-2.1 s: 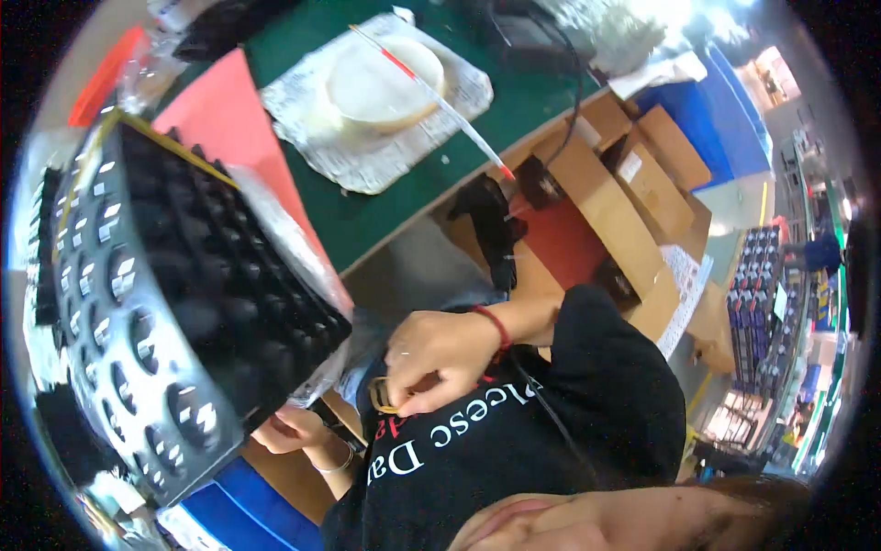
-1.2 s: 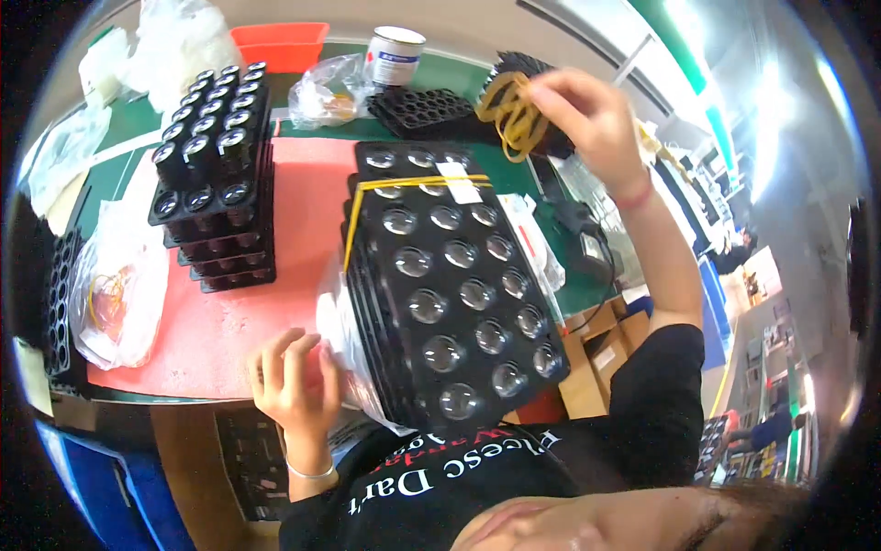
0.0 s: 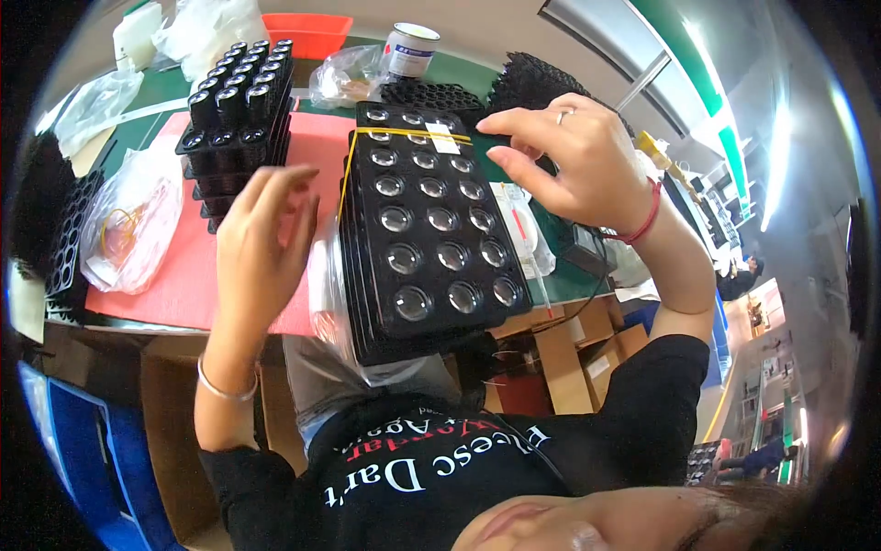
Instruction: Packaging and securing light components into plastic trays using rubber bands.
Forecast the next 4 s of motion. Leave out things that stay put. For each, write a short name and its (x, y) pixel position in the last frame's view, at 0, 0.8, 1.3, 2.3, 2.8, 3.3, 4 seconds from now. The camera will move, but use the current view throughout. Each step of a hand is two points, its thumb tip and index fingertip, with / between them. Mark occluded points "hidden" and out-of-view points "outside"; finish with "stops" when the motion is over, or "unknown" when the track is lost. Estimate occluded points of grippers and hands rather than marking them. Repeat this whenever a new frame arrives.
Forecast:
stack of black plastic trays with lenses and a white label: (427, 231) (401, 232) (347, 222) (350, 210) (425, 201) (427, 186) (389, 176)
yellow rubber bands: (396, 132) (388, 121) (381, 108) (482, 150) (525, 210) (437, 157) (379, 146)
clear plastic bag: (330, 303) (331, 350) (327, 353) (383, 316) (388, 309) (377, 278) (368, 294)
left hand: (309, 207)/(310, 179) (375, 360)/(390, 367) (315, 344)/(334, 346) (256, 288)/(267, 274) (291, 187)/(318, 189) (314, 134)/(349, 148) (313, 115)/(337, 107)
right hand: (500, 156)/(502, 135) (405, 159)/(382, 152) (381, 160)/(344, 157) (455, 185)/(423, 196) (494, 246)/(479, 231) (482, 250)/(464, 224) (425, 278)/(434, 234)

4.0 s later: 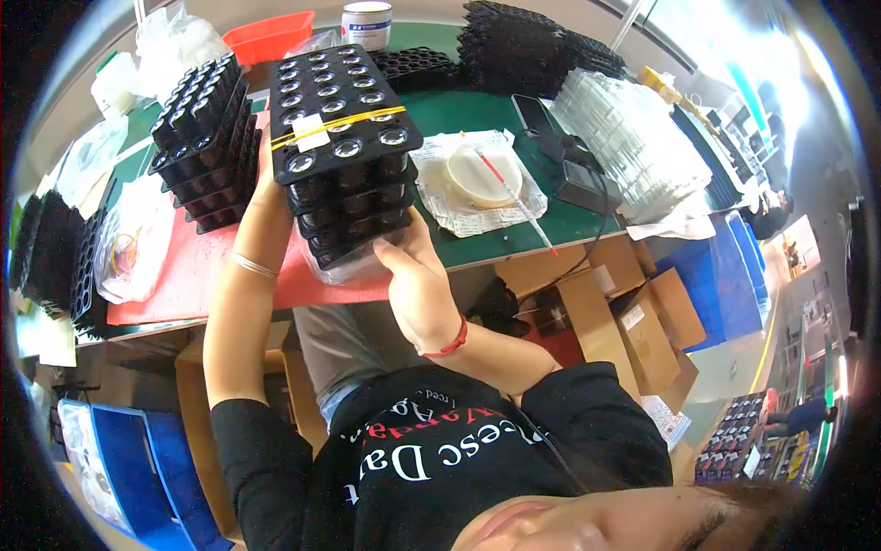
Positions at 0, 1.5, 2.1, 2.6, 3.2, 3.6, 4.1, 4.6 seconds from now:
stack of black plastic trays with lenses and a white label: (344, 149) (350, 172) (336, 179) (337, 177) (349, 171) (349, 171) (347, 180) (353, 186)
yellow rubber bands: (337, 124) (327, 168) (396, 287) (395, 307) (385, 270) (402, 253) hidden hidden
clear plastic bag: (347, 267) (363, 274) (363, 274) (363, 274) (361, 277) (357, 280) (370, 288) (377, 290)
left hand: (269, 113)/(291, 100) (281, 233)/(287, 243) (393, 340)/(385, 334) (400, 359)/(384, 364) (382, 304)/(365, 288) (384, 309)/(359, 281) (368, 302)/(354, 291) (364, 308)/(356, 303)
right hand: (384, 239)/(394, 194) (258, 122)/(308, 80) (290, 116)/(329, 83) (277, 102)/(315, 61) (469, 238)/(469, 213) (404, 301)/(376, 277) (394, 297)/(385, 277) (398, 306)/(391, 295)

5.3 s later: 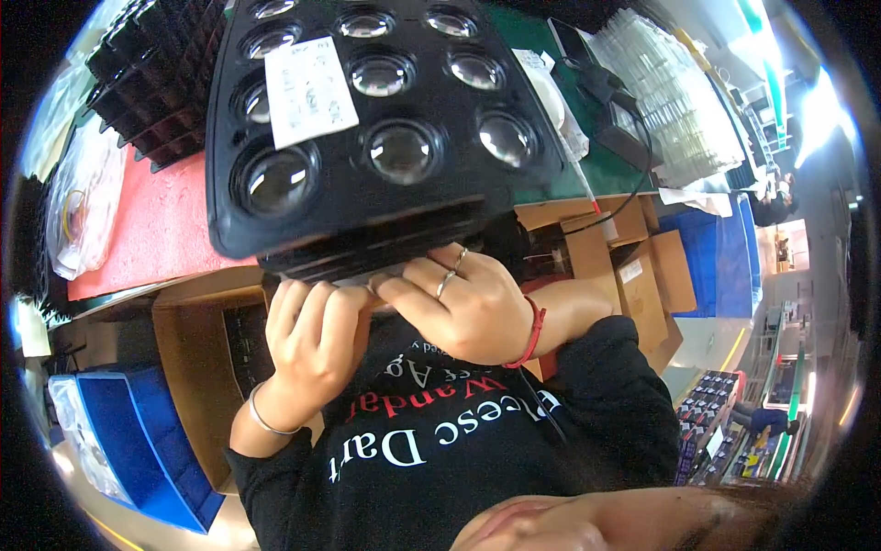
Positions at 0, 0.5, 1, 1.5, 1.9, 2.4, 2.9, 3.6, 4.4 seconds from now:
stack of black plastic trays with lenses and a white label: (379, 124) (376, 147) stops
clear plastic bag: (361, 281) (336, 294) (326, 299) (355, 296) (340, 296) (354, 298) (351, 298) (355, 298) (358, 300)
left hand: (360, 290)/(357, 295) (362, 312)/(363, 299) (343, 318)/(356, 304) (319, 309)/(325, 291) (321, 299)/(321, 294) (324, 291)/(313, 290) (324, 289)/(306, 296) (329, 297)/(326, 294) (339, 293)/(337, 295)
right hand: (402, 298)/(388, 277) (406, 300)/(383, 280) (388, 299)/(378, 286) (388, 299)/(381, 290) (392, 292)/(375, 288) (380, 297)/(368, 281) (388, 298)/(369, 284) (385, 297)/(370, 287) (387, 291)/(373, 290)

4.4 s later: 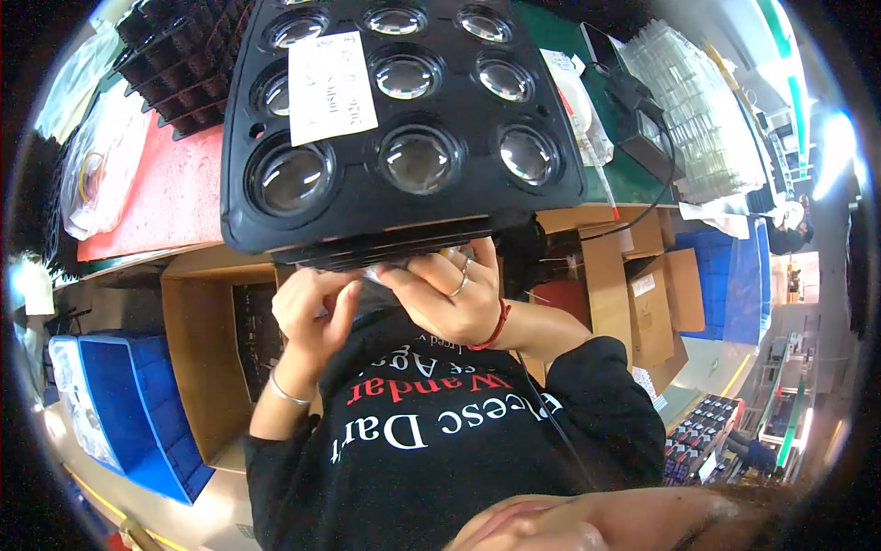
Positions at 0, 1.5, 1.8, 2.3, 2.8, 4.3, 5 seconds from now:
stack of black plastic trays with lenses and a white label: (396, 121) (297, 100) (297, 100) (281, 94) (269, 89) (285, 70) (280, 67)
yellow rubber bands: hidden hidden hidden (402, 212) (451, 139) hidden hidden
clear plastic bag: (369, 282) (449, 147) (448, 147) (439, 149) (457, 112) outside (454, 56)
left hand: (350, 275)/(348, 277) (360, 262)/(240, 218) (376, 250)/(232, 220) (351, 249)/(225, 196) (301, 245)/(215, 177) (293, 245)/(217, 179) (290, 232)/(224, 180)
right hand: (399, 277)/(385, 273) (415, 252)/(408, 240) (421, 250)/(412, 235) (432, 249)/(425, 235) (505, 165)/(503, 154) outside unknown

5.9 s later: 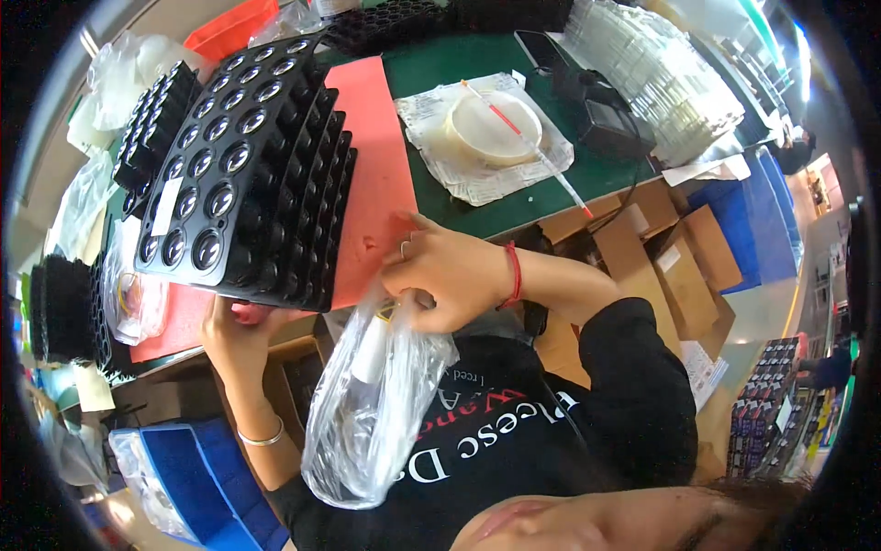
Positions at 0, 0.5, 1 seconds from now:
stack of black plastic trays with lenses and a white label: (251, 179) (261, 148) (298, 123)
clear plastic bag: (372, 399) (365, 381) (371, 379)
left hand: (286, 306)/(243, 279) (321, 266)/(263, 254) (345, 209)/(282, 218)

